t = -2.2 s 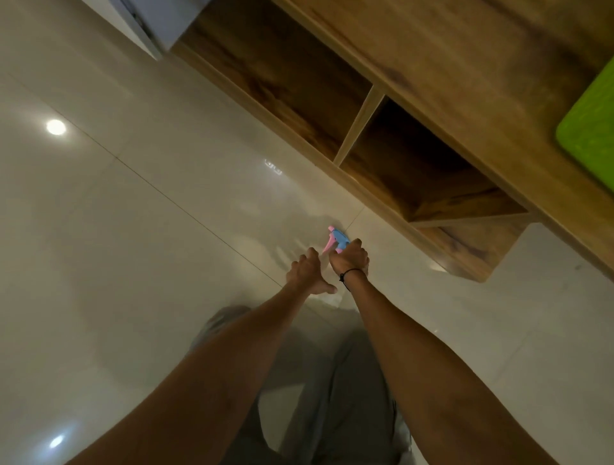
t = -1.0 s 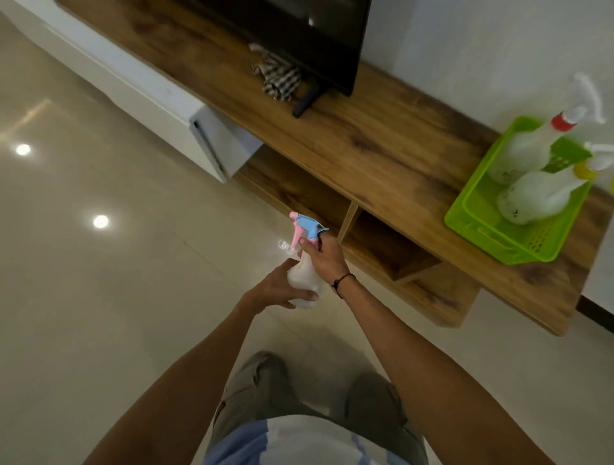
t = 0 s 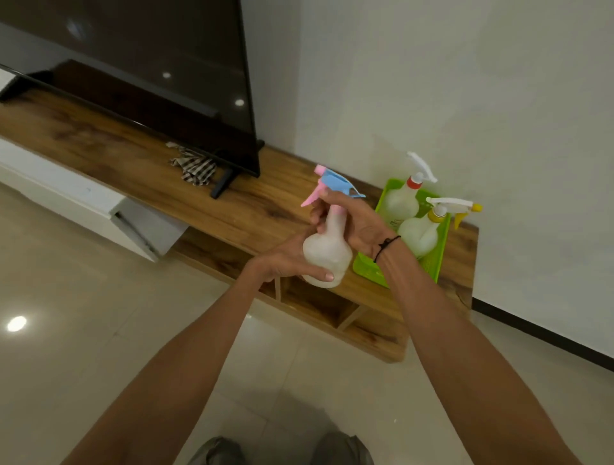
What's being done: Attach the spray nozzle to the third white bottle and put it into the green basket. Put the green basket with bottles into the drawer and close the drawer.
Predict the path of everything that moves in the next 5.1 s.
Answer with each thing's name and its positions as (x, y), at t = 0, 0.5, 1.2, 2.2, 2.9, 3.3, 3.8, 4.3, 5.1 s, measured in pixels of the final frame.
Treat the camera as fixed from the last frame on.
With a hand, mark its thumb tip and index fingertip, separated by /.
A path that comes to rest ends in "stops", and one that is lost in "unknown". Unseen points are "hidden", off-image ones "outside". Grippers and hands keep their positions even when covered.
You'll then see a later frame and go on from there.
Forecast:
white spray bottle with blue and pink nozzle: (328, 244) (374, 210) (409, 210) (395, 238) (388, 247) (385, 247) (347, 259) (330, 277) (172, 309)
green plastic basket: (407, 240) (407, 240) (407, 240) (407, 240) (407, 240) (392, 241) (353, 242) (325, 251) (178, 278)
left hand: (334, 278)/(336, 237) (380, 247)/(363, 203) (415, 246)/(398, 205) (399, 270)/(380, 219) (402, 269)/(376, 220) (395, 267)/(371, 217) (358, 272)/(328, 230) (337, 299)/(301, 249) (135, 315)/(135, 299)
right hand: (316, 194)/(309, 188) (371, 154)/(372, 166) (405, 160)/(411, 138) (395, 212)/(404, 223) (429, 234)/(426, 241) (418, 267)/(423, 244) (390, 261)/(389, 232) (372, 263)/(359, 229) (218, 268)/(188, 243)

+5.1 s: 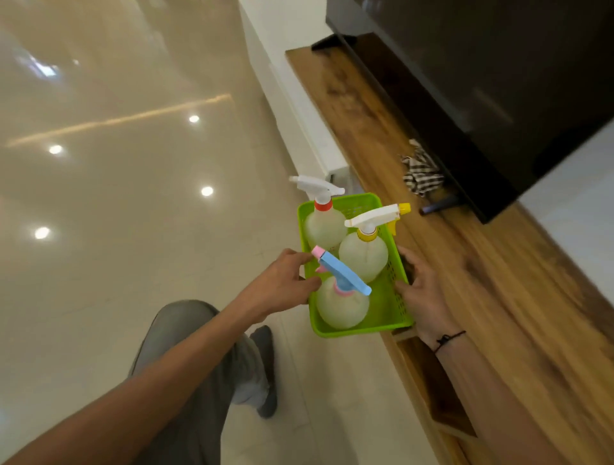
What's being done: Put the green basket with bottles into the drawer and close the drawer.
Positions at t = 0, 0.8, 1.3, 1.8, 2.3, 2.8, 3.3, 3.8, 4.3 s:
white spray bottle with blue and pink nozzle: (342, 297) (299, 276) (303, 292) (304, 297) stops
green plastic basket: (353, 267) (301, 253) (305, 272) (304, 279) stops
white drawer: (302, 144) (302, 144) (302, 144) (302, 144) (302, 144) (302, 144) (301, 144) (289, 140) (278, 144)
left hand: (316, 280)/(319, 262) (269, 264)/(278, 257) (281, 287)/(284, 274) (282, 291)/(285, 280) (268, 268)/(277, 269) (290, 229)/(293, 228) (303, 182)/(299, 187) (288, 169)/(280, 176) (264, 184)/(254, 179)
right hand: (394, 287)/(387, 247) (333, 266)/(323, 239) (326, 277)/(323, 260) (330, 288)/(326, 272) (331, 266)/(331, 260) (331, 222)/(340, 207) (313, 203)/(328, 186) (295, 200)/(303, 194) (269, 182)/(269, 198)

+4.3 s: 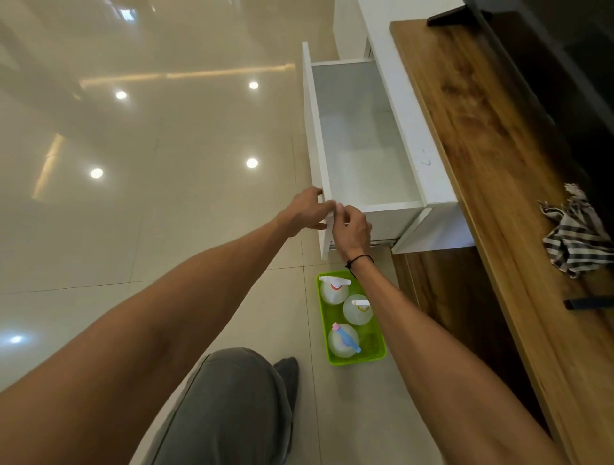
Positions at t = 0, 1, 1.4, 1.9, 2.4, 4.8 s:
white spray bottle with blue and pink nozzle: (343, 340) (343, 340) (343, 340) (343, 340) (343, 340) (352, 215)
green plastic basket: (351, 318) (351, 318) (351, 318) (351, 318) (351, 318) (367, 190)
white drawer: (360, 149) (342, 152) (338, 152) stops
left hand: (333, 201)/(319, 190) (290, 208)/(281, 202) (281, 209)/(273, 210) (288, 217)/(302, 263) (317, 290)/(317, 297) (322, 161)/(319, 169)
right hand: (341, 202)/(335, 222) (298, 212)/(296, 220) (288, 213)/(285, 220) (324, 223)/(325, 228) (367, 262)/(374, 265) (403, 149)/(401, 163)

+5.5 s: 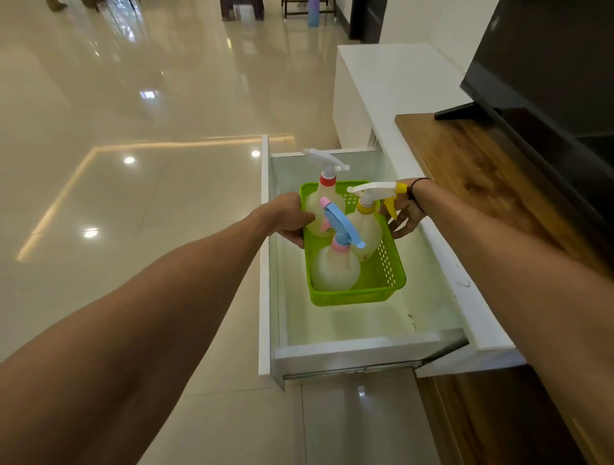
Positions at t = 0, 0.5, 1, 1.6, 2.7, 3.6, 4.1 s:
white spray bottle with blue and pink nozzle: (337, 262) (330, 274) (330, 294) (334, 295) (334, 295) (418, 288) hidden
green plastic basket: (350, 244) (343, 258) (341, 275) (344, 276) (344, 276) (403, 277) (414, 276)
white drawer: (350, 264) (350, 264) (350, 264) (350, 264) (358, 270) (409, 266) (423, 263)
left hand: (309, 216)/(307, 222) (311, 240)/(310, 245) (309, 262)/(307, 265) (301, 258)/(299, 244) (279, 315)/(272, 310) (391, 308)/(382, 294) (428, 308)/(413, 289)
right hand: (393, 217)/(384, 220) (369, 232)/(368, 241) (366, 252)/(366, 261) (374, 233)/(374, 247) (286, 383)/(313, 375) (402, 356)/(403, 377) (436, 351)/(433, 375)

